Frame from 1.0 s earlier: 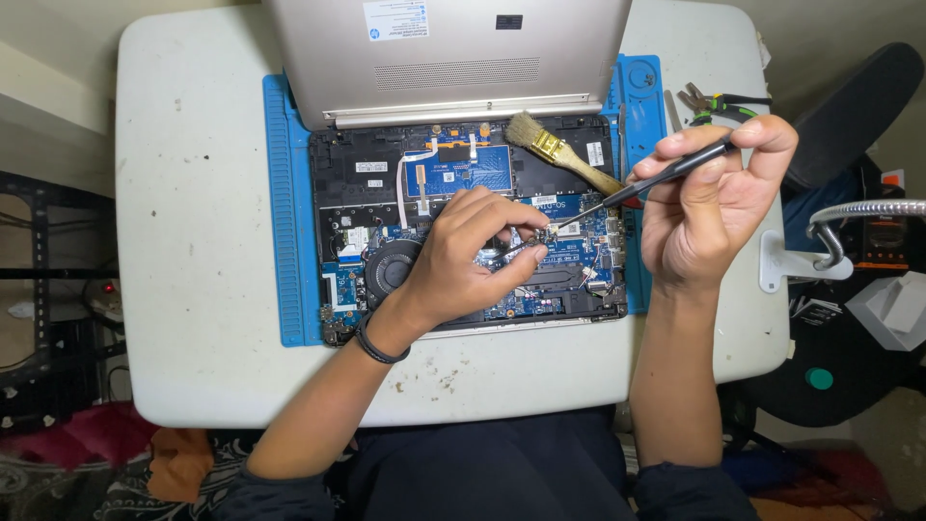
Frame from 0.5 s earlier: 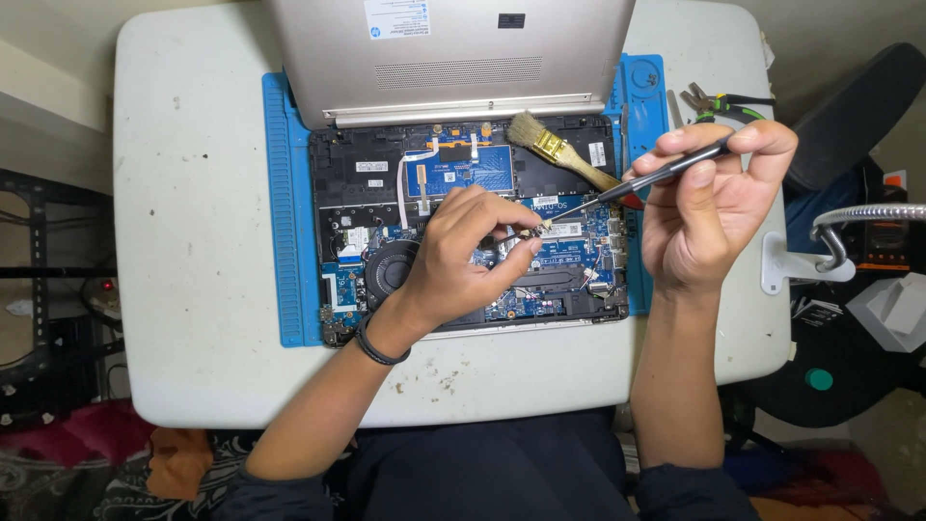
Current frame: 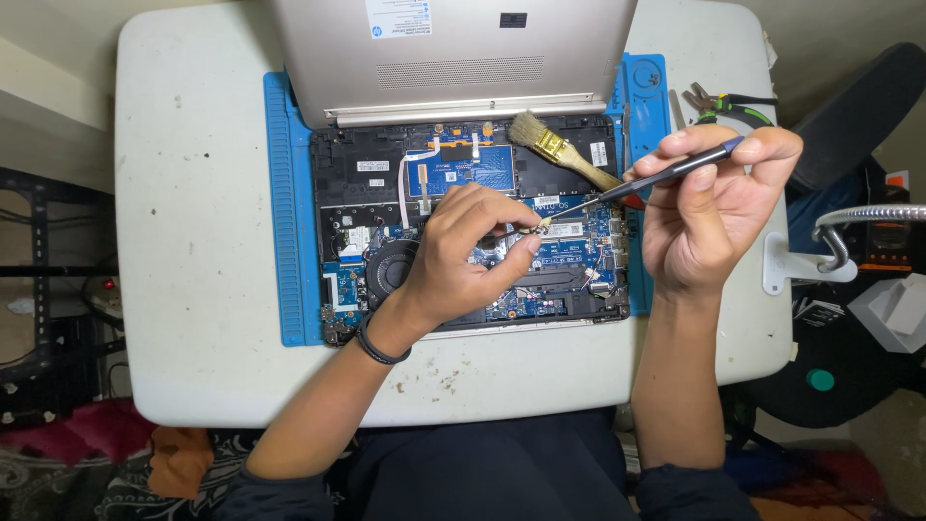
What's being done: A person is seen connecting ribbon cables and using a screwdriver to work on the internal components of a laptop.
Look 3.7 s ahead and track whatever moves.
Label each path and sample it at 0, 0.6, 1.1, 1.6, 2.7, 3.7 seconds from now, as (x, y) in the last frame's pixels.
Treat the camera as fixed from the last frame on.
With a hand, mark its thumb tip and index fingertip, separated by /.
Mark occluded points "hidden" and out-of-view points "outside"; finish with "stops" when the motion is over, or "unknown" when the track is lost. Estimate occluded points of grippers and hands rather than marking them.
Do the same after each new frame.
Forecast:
dark-handled precision screwdriver: (647, 181) (637, 181) (625, 179) (644, 173) (652, 174) (659, 176)
left hand: (534, 236)/(533, 228) (512, 223)/(523, 225) (511, 228)/(512, 224) (473, 194)/(476, 199) (493, 199)/(496, 208) (494, 197)/(503, 194)
right hand: (698, 168)/(740, 159) (677, 169)/(717, 167) (675, 164)/(708, 159) (734, 159)/(781, 154) (740, 163)/(787, 155) (763, 164)/(802, 159)

